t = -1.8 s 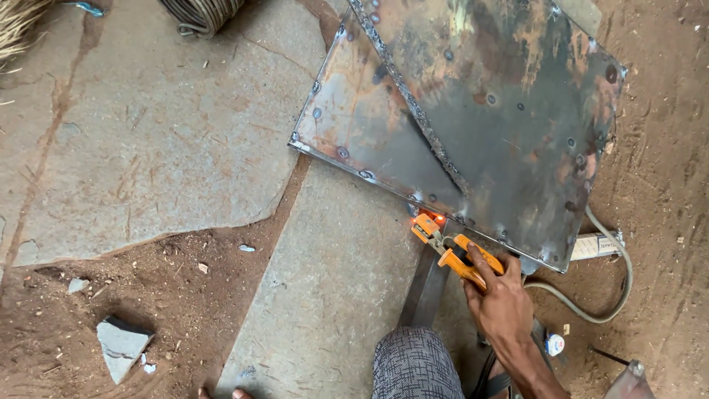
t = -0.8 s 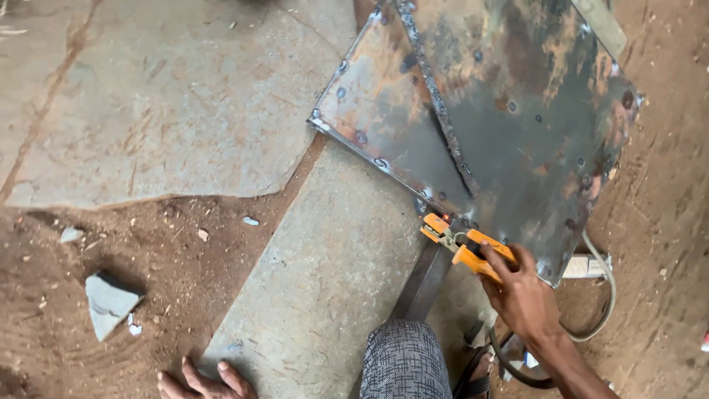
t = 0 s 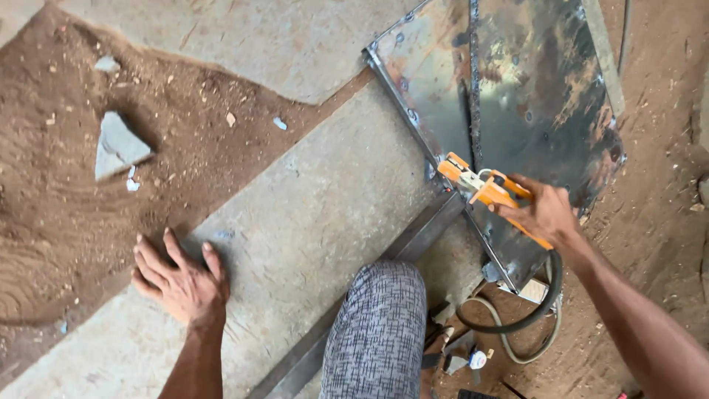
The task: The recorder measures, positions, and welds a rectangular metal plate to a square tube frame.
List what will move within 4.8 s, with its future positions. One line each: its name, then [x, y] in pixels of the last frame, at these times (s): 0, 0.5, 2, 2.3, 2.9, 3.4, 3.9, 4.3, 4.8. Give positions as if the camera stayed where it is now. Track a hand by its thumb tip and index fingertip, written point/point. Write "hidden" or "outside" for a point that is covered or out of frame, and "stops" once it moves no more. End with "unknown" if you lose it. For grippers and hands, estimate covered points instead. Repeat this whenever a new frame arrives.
orange electrode holder with cable: [487, 193] [479, 166] [469, 177] [470, 176] [470, 170] [473, 177] stops
left hand: [205, 243]/[164, 230] [207, 222]/[164, 212] [207, 229]/[164, 217] stops
right hand: [496, 209]/[517, 174] [494, 190]/[500, 142] [482, 200]/[481, 153] [484, 200]/[485, 154] [484, 191]/[488, 148] [490, 199]/[491, 157] stops

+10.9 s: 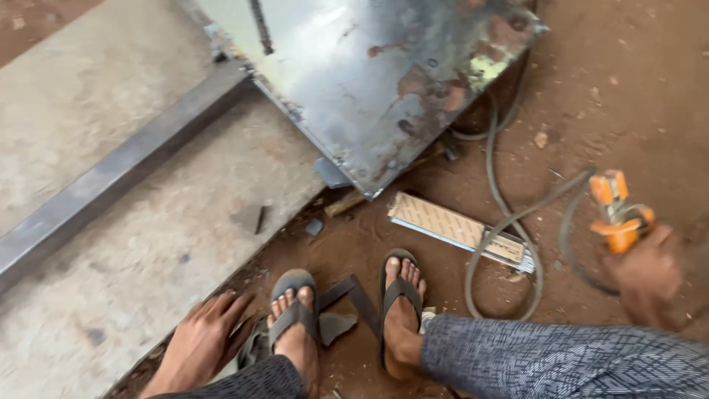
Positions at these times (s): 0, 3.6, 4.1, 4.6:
thin grey welding rod: hidden hidden [144, 231] [174, 181]
left hand: [241, 322]/[238, 291] [411, 156]/[409, 144] [168, 224]/[157, 223] [186, 172]/[170, 173]

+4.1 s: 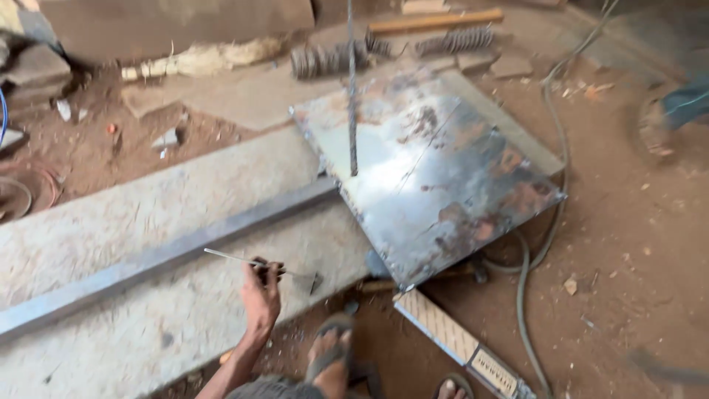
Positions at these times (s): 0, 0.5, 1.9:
thin grey welding rod: [257, 263] [296, 232] [314, 229]
left hand: [273, 263]/[266, 261] [305, 229]/[295, 227] [314, 226]/[304, 225]

